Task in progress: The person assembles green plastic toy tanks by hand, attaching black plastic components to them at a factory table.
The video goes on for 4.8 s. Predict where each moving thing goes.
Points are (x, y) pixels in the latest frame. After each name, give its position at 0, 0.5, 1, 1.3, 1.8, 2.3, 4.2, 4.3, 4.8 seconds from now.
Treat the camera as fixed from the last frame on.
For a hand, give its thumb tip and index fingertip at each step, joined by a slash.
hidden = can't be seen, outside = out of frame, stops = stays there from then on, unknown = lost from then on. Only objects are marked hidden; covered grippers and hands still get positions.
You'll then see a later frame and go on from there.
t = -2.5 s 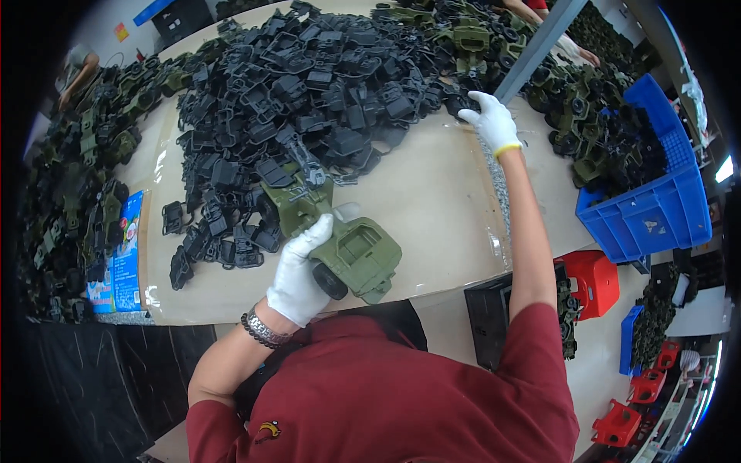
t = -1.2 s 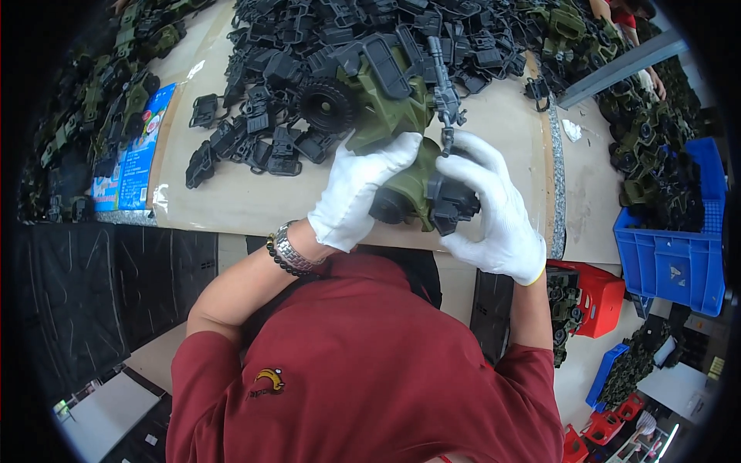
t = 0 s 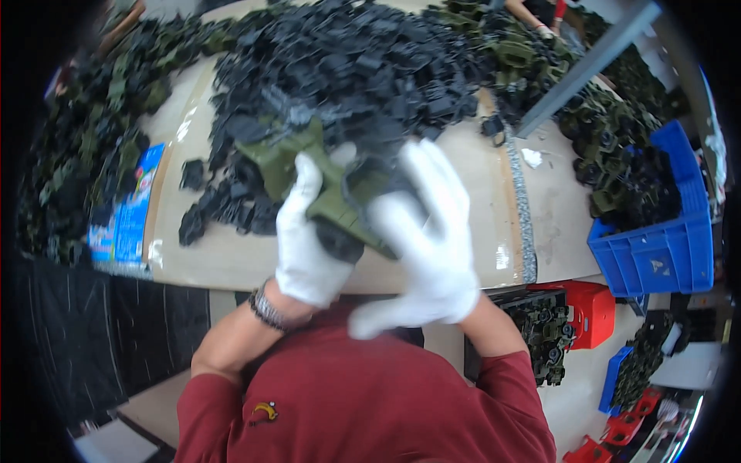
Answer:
green toy military vehicle: (322, 185) (269, 162) hidden hidden hidden hidden hidden hidden hidden
black plastic seat part: (399, 197) (320, 160) hidden hidden hidden hidden hidden hidden hidden
green toy military vehicle: (513, 63) (513, 63) (528, 70) (526, 50) (370, 156) (320, 196) (371, 187) (373, 185) (379, 193)
black plastic seat part: (494, 127) (494, 127) (494, 127) (494, 127) (494, 127) (490, 142) (435, 244) (437, 242) (435, 211)
left hand: (303, 158)/(363, 151) (242, 129)/(276, 131) (104, 73)/(116, 69) (311, 112)/(315, 108) (408, 178)/(412, 127) (323, 209)/(349, 174) (401, 215)/(401, 198) (407, 220)/(405, 200) (375, 161)/(432, 183)
right hand: (361, 315)/(385, 194) (419, 149)/(444, 74) (534, 60)/(522, 47) (542, 60)/(547, 44) (472, 145)/(462, 150) (481, 107)/(488, 111) (418, 265)/(431, 214) (417, 268)/(430, 219) (385, 279)/(433, 203)

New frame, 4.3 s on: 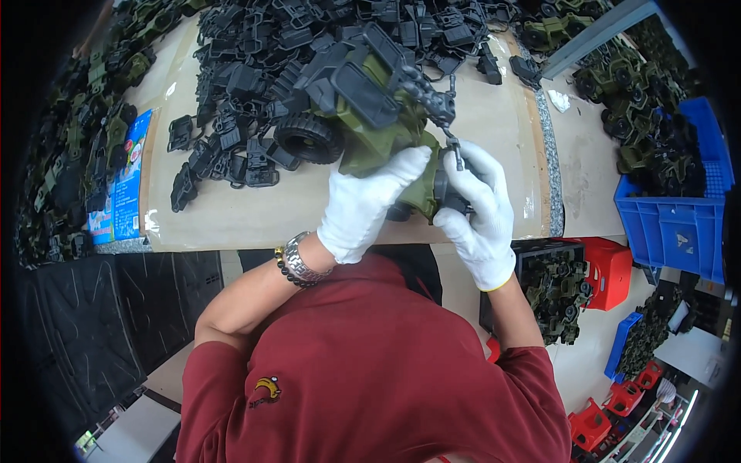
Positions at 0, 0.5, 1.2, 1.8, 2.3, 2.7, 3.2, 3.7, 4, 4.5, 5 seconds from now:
green toy military vehicle: (376, 127) (440, 112) hidden hidden hidden hidden hidden hidden hidden hidden hidden
black plastic seat part: (454, 191) (479, 148) hidden hidden hidden hidden hidden hidden hidden hidden hidden
green toy military vehicle: hidden hidden (548, 25) outside (407, 68) (363, 110) (323, 100) (365, 105) (370, 115) (364, 110) (359, 113)
black plastic seat part: (526, 71) (526, 71) (526, 71) (526, 71) (526, 71) (521, 67) (506, 113) (498, 120) (452, 164) (456, 174) (445, 171)
left hand: (418, 166)/(415, 143) (375, 97)/(447, 122) unknown
right hand: (432, 222)/(446, 164) (393, 240)/(452, 143) (569, 43)/(554, 7) (563, 9)/outside (462, 109)/(439, 103) (509, 67)/(518, 51) (496, 124)/(518, 88) (479, 135)/(500, 106) (423, 201)/(443, 120) (421, 207)/(451, 124) (423, 211)/(433, 132)

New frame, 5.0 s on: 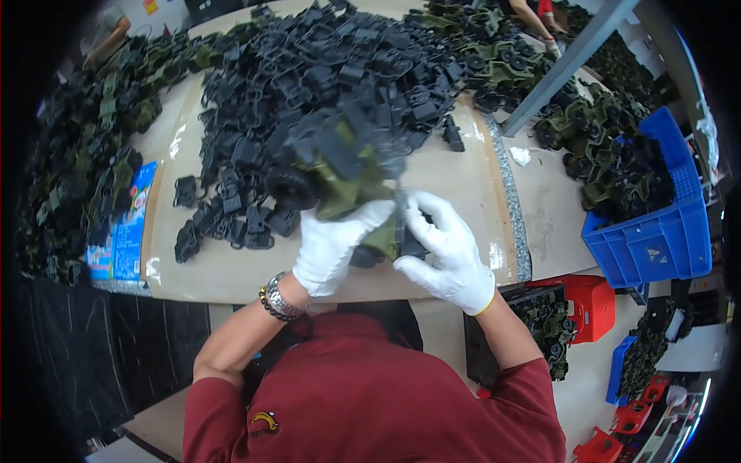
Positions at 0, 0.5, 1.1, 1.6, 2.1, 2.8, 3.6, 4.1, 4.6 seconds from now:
green toy military vehicle: (345, 185) (341, 176) (73, 96) hidden hidden hidden hidden hidden hidden
black plastic seat part: (415, 231) (399, 156) hidden hidden hidden hidden hidden hidden hidden
green toy military vehicle: hidden (522, 54) (495, 68) (504, 78) (509, 67) (320, 215) (337, 219) (308, 205) (239, 197)
black plastic seat part: hidden hidden hidden hidden hidden (484, 95) (500, 146) (473, 204) (325, 200)
left hand: (381, 207)/(369, 178) (321, 143)/(380, 152) unknown
right hand: (398, 266)/(403, 200) (355, 252)/(378, 164) (504, 68)/(497, 62) (508, 81)/(506, 69) (532, 58)/(528, 49) (343, 188)/(341, 183) (502, 138)/(505, 146) (470, 215)/(476, 184) (338, 224)/(351, 156)

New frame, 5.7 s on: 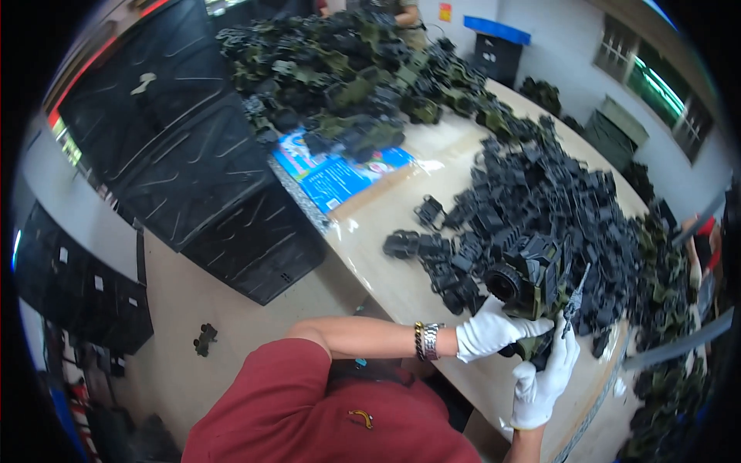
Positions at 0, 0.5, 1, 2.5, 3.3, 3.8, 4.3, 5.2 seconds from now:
green toy military vehicle: (530, 295) (488, 313) (297, 27) hidden hidden hidden hidden hidden
black plastic seat part: (546, 351) (530, 346) hidden hidden hidden hidden hidden hidden
heap of green toy vehicles: (347, 75) (347, 75) (347, 75) (341, 87) (328, 80) (326, 76) (335, 76) (338, 72)
left hand: (544, 326)/(548, 297) (507, 301)/(528, 320) (254, 25)/(296, 33) (311, 125)/(266, 105) (303, 84)/(274, 73) (307, 69)/(284, 55) (305, 41)/(298, 36) (330, 36)/(318, 35)
right hand: (512, 370)/(564, 319) (496, 356)/(536, 323) (515, 350)/(548, 313) (365, 136)/(373, 94) (348, 88)/(348, 63) (346, 97)/(350, 71) (343, 69)/(344, 52) (363, 72)/(354, 74)

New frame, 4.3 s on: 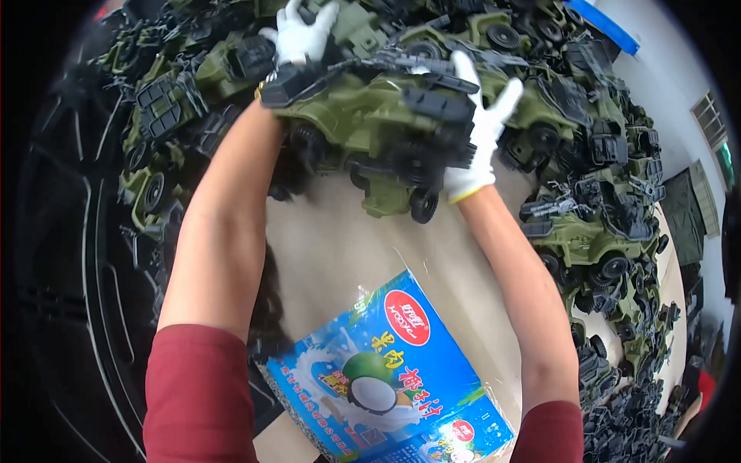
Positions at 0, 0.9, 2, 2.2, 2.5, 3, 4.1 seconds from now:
heap of green toy vehicles: (388, 81) (399, 82) (411, 69) stops
green toy military vehicle: hidden (429, 185) (450, 238) (432, 168) (416, 220) hidden hidden
left hand: (319, 9)/outside (415, 20)/(363, 1) (472, 283)/(416, 224) (428, 210)/(378, 157) (387, 274)/(351, 234) outside outside
right hand: (429, 116)/(443, 72) (480, 144)/(451, 131) (453, 299)/(502, 243) (445, 239)/(486, 166) (464, 257)/(472, 208) unknown

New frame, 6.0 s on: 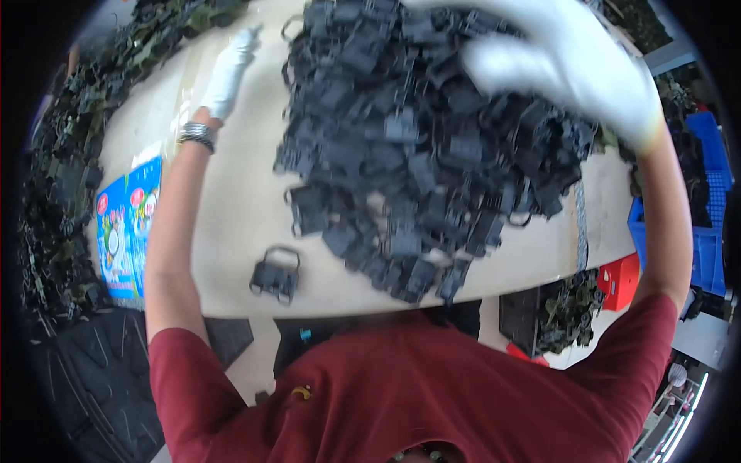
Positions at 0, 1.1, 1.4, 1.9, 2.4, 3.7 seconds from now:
heap of black plastic parts: (423, 133) (431, 149) (462, 100) stops
green toy military vehicle: hidden hidden (605, 129) (605, 129) (605, 129) (644, 183)
left hand: (246, 39)/(261, 30) (375, 199)/(337, 138) (363, 233)/(324, 164) (354, 229)/(304, 169) (291, 188)/(255, 170) (551, 283)/(548, 260)
right hand: (464, 73)/(425, 2) (490, 293)/(488, 296) (470, 248)/(471, 250) (458, 273)/(458, 273) (602, 198)/(608, 194) (645, 202)/(632, 185)

